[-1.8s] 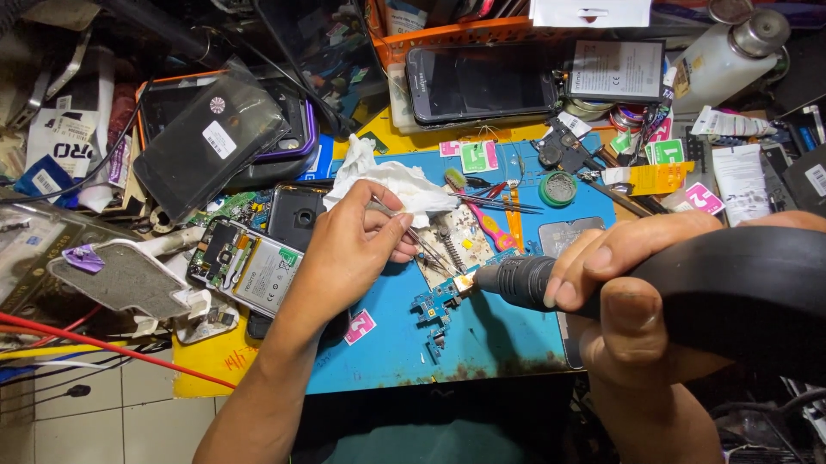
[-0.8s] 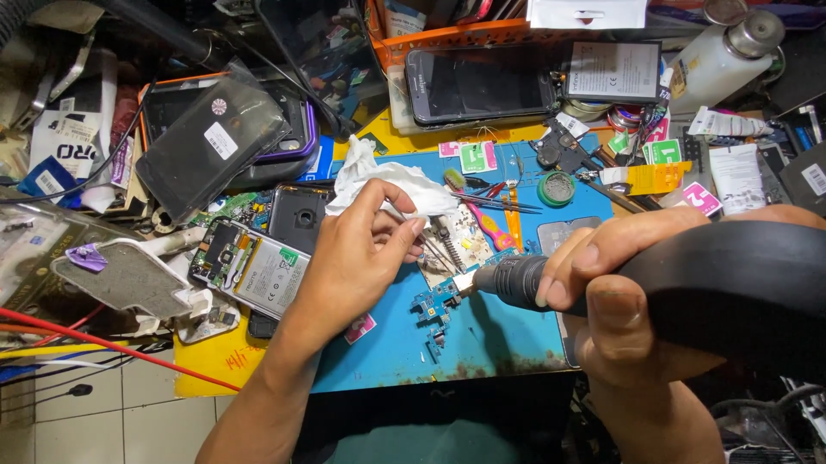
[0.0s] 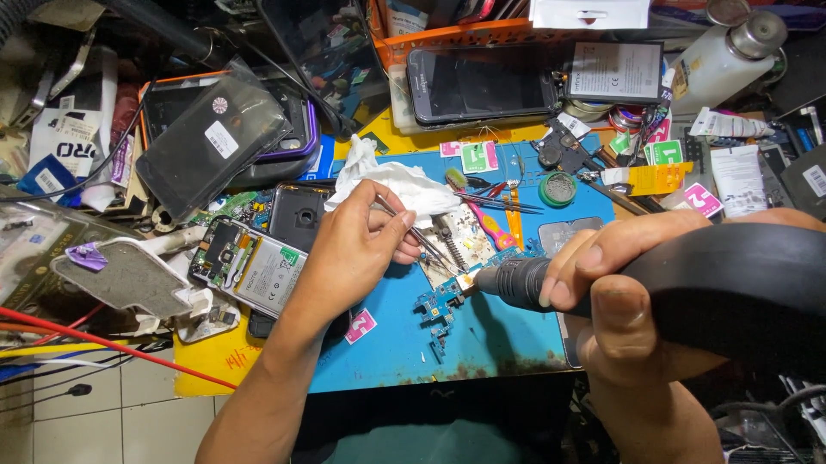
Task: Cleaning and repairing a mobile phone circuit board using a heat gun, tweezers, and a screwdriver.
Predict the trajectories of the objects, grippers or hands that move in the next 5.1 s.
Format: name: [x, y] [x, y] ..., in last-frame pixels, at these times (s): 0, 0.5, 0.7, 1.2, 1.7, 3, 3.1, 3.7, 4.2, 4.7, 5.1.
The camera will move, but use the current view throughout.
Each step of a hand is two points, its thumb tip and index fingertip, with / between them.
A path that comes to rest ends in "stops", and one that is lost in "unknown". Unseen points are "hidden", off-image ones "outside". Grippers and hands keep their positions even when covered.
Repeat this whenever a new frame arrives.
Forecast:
black heat gun: [669, 278] [670, 281] [668, 280] [682, 285] [694, 296] [716, 310] [717, 311] [710, 308] stops
metal tweezers: [416, 235] [426, 236] [421, 232] [420, 230] [419, 232] [413, 247] [414, 246] [408, 255] [408, 262] [407, 269] [406, 272]
left hand: [413, 214]/[404, 215] [427, 215]/[417, 214] [421, 208]/[411, 209] [418, 209]/[410, 203] [417, 211]/[407, 205] [413, 249]/[405, 228] [413, 252]/[405, 229] [408, 260]/[397, 251] [410, 268]/[401, 262] [409, 278]/[399, 267] [410, 284]/[401, 270]
right hand: [611, 277]/[607, 265] [615, 281]/[611, 265] [616, 278]/[618, 263] [649, 291]/[633, 271] [660, 311]/[636, 286] [685, 312]/[660, 288] [685, 310]/[660, 290] [682, 310]/[655, 289] [678, 308]/[655, 291] [679, 311]/[668, 284] [677, 308]/[660, 291]

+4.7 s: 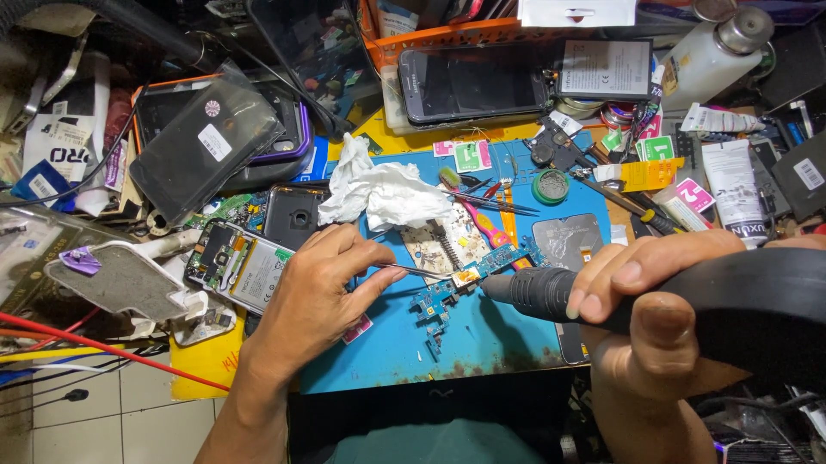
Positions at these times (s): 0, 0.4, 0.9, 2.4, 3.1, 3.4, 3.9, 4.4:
black heat gun: [692, 299] [691, 298] [670, 288] [676, 288] [687, 295] [684, 295] [689, 298] [713, 288]
metal tweezers: [400, 267] [399, 271] [396, 279] [406, 290] [413, 297] [413, 296] [413, 286] [417, 277]
left hand: [402, 276]/[393, 265] [403, 282]/[394, 268] [401, 289]/[385, 279] [411, 299]/[392, 291] [419, 307]/[400, 297] [417, 306]/[400, 297] [416, 294]/[398, 285] [415, 282]/[402, 281]
right hand: [663, 301]/[655, 275] [661, 298]/[647, 283] [636, 293]/[617, 274] [647, 294]/[627, 273] [660, 300]/[642, 280] [655, 303]/[641, 280] [661, 305]/[642, 284] [698, 298]/[667, 276]

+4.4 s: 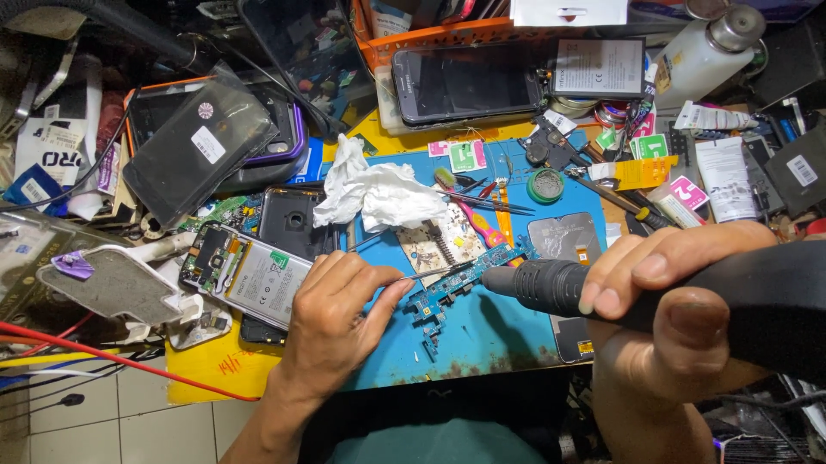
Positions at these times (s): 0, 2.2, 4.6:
black heat gun: [707, 286] outside hidden
metal tweezers: [413, 277] [515, 309] [432, 186]
small metal shield plate: [461, 266] [563, 299] [563, 299]
left hand: [411, 282]/[398, 282] [506, 317]/[508, 305] [416, 195]/[426, 187]
right hand: [692, 296]/[662, 274] outside [759, 326]/[743, 267]

